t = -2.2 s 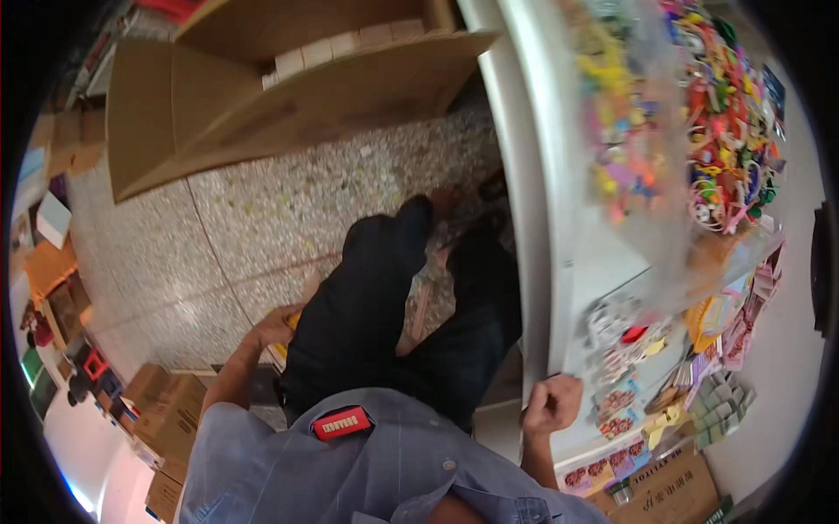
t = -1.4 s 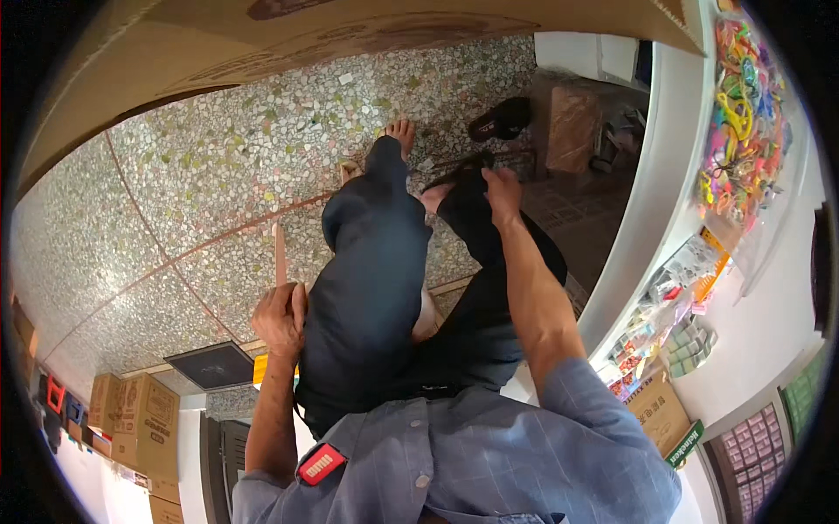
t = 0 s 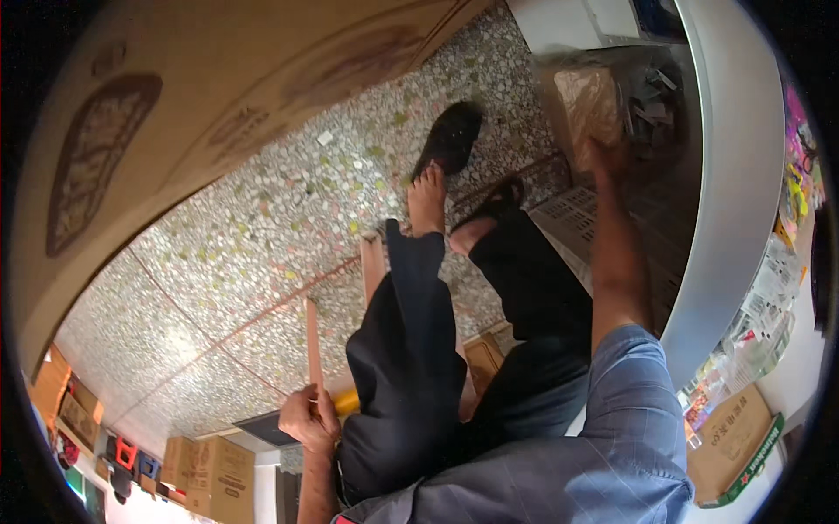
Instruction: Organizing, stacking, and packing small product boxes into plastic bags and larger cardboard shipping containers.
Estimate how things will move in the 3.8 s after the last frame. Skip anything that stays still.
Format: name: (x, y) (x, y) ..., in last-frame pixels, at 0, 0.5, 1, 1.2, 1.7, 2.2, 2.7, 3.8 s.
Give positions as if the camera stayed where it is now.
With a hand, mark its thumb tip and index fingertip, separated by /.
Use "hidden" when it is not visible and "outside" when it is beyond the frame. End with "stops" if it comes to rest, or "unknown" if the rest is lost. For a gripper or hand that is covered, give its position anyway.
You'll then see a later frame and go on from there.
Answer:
plastic-lined cardboard carton of small boxes: (613, 111) (549, 121) (502, 139) (508, 150) stops
handful of small teal boxes: hidden hidden hidden (575, 124) (556, 96) (574, 124) (533, 208) (767, 358)
left hand: (322, 389)/(315, 387) (319, 387)/(313, 388) (318, 380)/(314, 382) (318, 379)/(314, 380) (315, 382)/(314, 383) (312, 376)/(311, 380) (303, 363)/(300, 361) (303, 351)/(296, 349)
right hand: (593, 136)/(626, 135) (527, 152)/(536, 142) (449, 137)/(473, 121) (546, 141)/(582, 121) (542, 124)/(540, 88) (568, 152)/(594, 135) (532, 276)/(580, 242) (757, 383)/(765, 356)

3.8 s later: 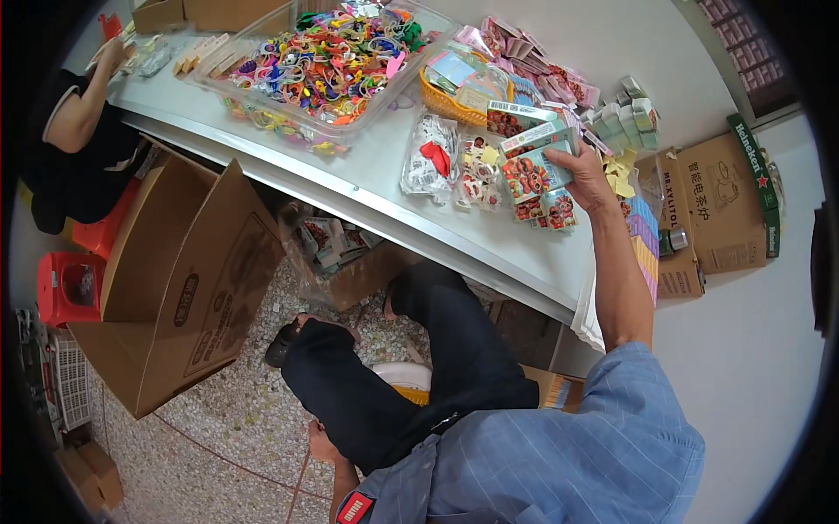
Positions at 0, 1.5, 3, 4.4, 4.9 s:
handful of small teal boxes: (532, 135) (537, 156) stops
left hand: (322, 416)/(321, 422) (328, 415)/(333, 423) (329, 420)/(332, 425) (292, 335)/(292, 345) (271, 358)/(274, 364)
right hand: (550, 150)/(545, 134) (420, 336)/(415, 319) (412, 393)/(390, 357) (386, 389)/(379, 382) (441, 293)/(444, 274)

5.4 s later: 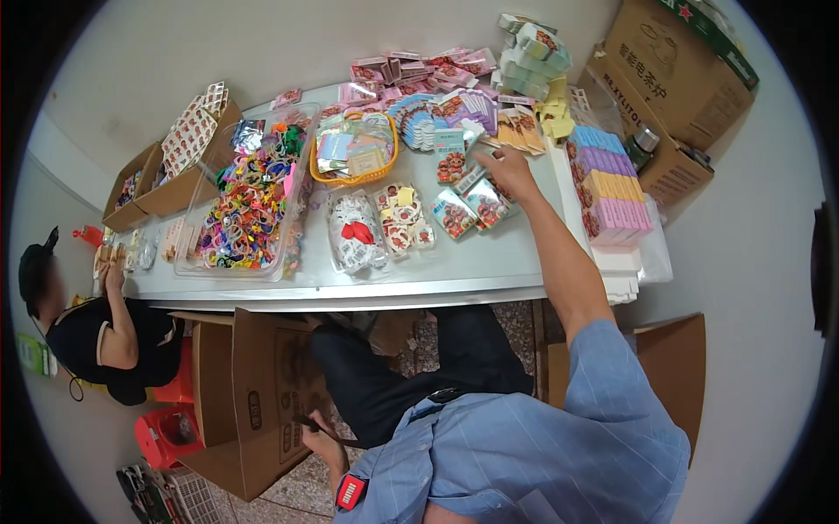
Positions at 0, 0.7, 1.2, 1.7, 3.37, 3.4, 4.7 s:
small teal cartoon box: (472, 176) (406, 257) (343, 298) (341, 300) (397, 330) (396, 330) (382, 324)
flat card packet: hidden hidden (363, 154) (363, 134) (387, 308) (384, 311) hidden
small yellow sticker: hidden hidden hidden hidden (377, 205) (377, 205) (396, 200)
left hand: (313, 413)/(317, 414) (411, 279)/(394, 248) (353, 301)/(349, 294) (351, 304)/(346, 296) (399, 343)/(392, 323) (399, 343)/(392, 323) (382, 333)/(375, 318)
right hand: (481, 155)/(498, 158) (413, 262)/(411, 249) (365, 155)/(359, 141) (356, 127)/(362, 125) (384, 294)/(388, 289) (383, 296)/(385, 291) (411, 199)/(414, 196)

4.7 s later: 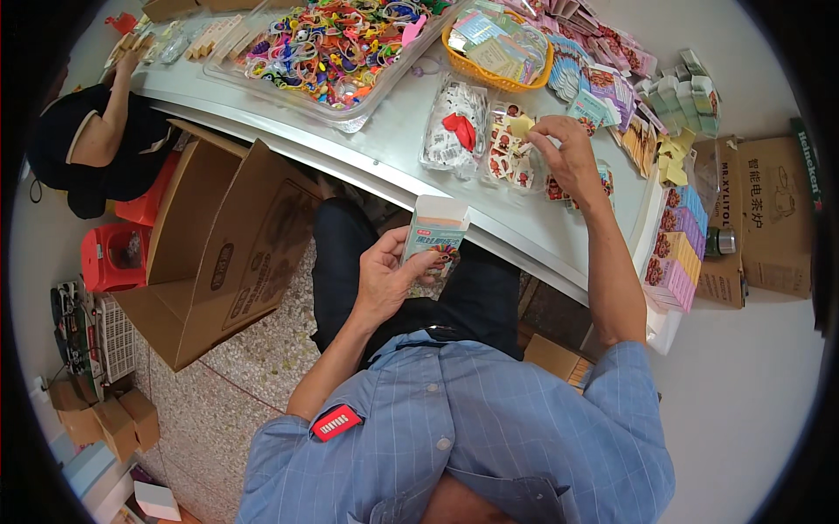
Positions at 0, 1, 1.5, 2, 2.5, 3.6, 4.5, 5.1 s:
small teal cartoon box: (434, 242) (416, 230) (386, 231) (371, 229) (365, 227) (413, 240) (463, 270) (476, 303)
small pink and yellow plastic toy: hidden hidden hidden hidden (337, 66) (428, 225) hidden hidden
left hand: (430, 254)/(426, 231) (417, 252)/(412, 227) (387, 251)/(380, 229) (373, 248)/(367, 227) (366, 246)/(360, 225) (414, 259)/(407, 229) (457, 292)/(459, 265) (473, 316)/(479, 297)
right hand: (534, 135)/(535, 133) (426, 95)/(423, 81) (349, 60)/(345, 53) outside (340, 73)/(343, 66) (427, 229)/(422, 217) (516, 257)/(507, 245) (498, 303)/(490, 296)

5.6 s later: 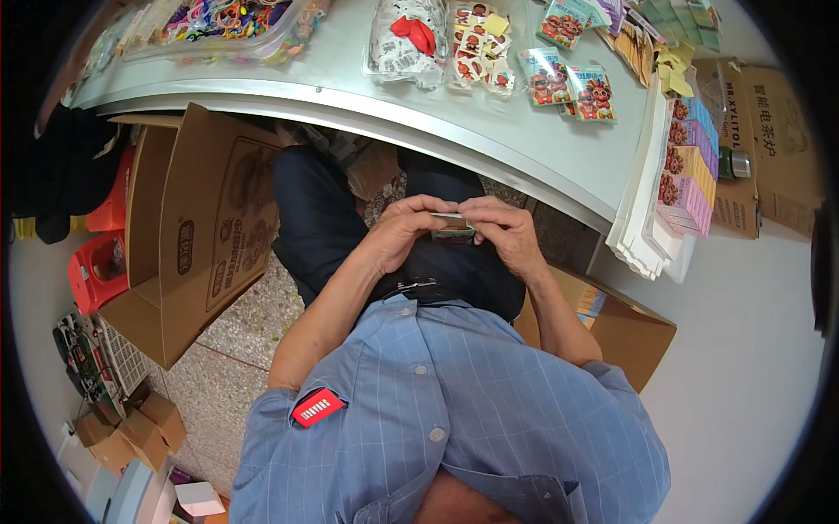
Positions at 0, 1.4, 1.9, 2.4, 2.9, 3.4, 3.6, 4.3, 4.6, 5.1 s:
small teal cartoon box: (452, 227) (465, 225) (474, 211) (468, 215) (471, 217) (467, 219) (467, 219) (465, 219) (467, 221) (636, 141)
left hand: (442, 217)/(450, 210) (457, 247)/(459, 206) (455, 233)/(462, 199) (449, 202)/(459, 194) (460, 208)/(465, 196) (457, 210)/(464, 199) (455, 212)/(463, 201) (454, 217)/(459, 208) (451, 216)/(456, 205) (487, 189)/(485, 165)
right hand: (475, 224)/(464, 215) (486, 224)/(478, 222) (489, 216)/(481, 206) (487, 213)/(480, 204) (487, 214)/(482, 200) (483, 213)/(479, 205) (483, 216)/(478, 207) (477, 227)/(473, 212) (475, 230)/(473, 203) (638, 170)/(667, 155)

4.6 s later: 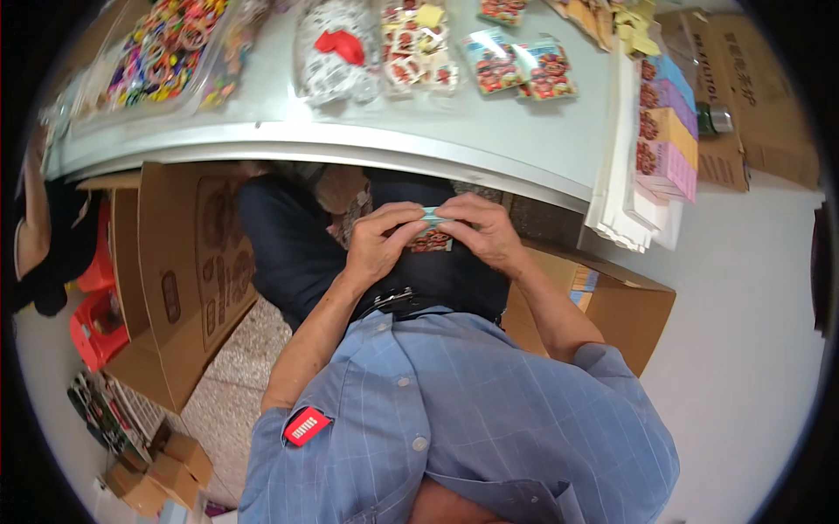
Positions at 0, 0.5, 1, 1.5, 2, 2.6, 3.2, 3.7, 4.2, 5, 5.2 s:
small teal cartoon box: (431, 231) (598, 119) stops
small teal cartoon box: (545, 69) (545, 69) (550, 71) (622, 107) (623, 91) (623, 98) (623, 106) stops
small teal cartoon box: hidden hidden hidden (562, 69) (562, 69) (578, 59) (442, 195) (453, 231) (451, 239) (442, 246) (437, 242)
left hand: (420, 223)/(423, 211) (448, 193)/(443, 168) (443, 208)/(444, 195) (447, 216)/(447, 207) (437, 219)/(437, 211) (444, 212)/(439, 195) (435, 210)/(440, 187) (443, 235)/(448, 208) (442, 241)/(447, 213) (433, 240)/(428, 197) (431, 237)/(426, 197)
right hand: (447, 233)/(441, 205) (611, 147)/(642, 124) (553, 82)/(573, 70) (627, 114)/(649, 111) (598, 79)/(608, 82) (552, 75)/(583, 81) (477, 195)/(492, 149) (475, 213)/(466, 206) (469, 222)/(466, 214) (463, 230)/(456, 219) (455, 232)/(447, 216)

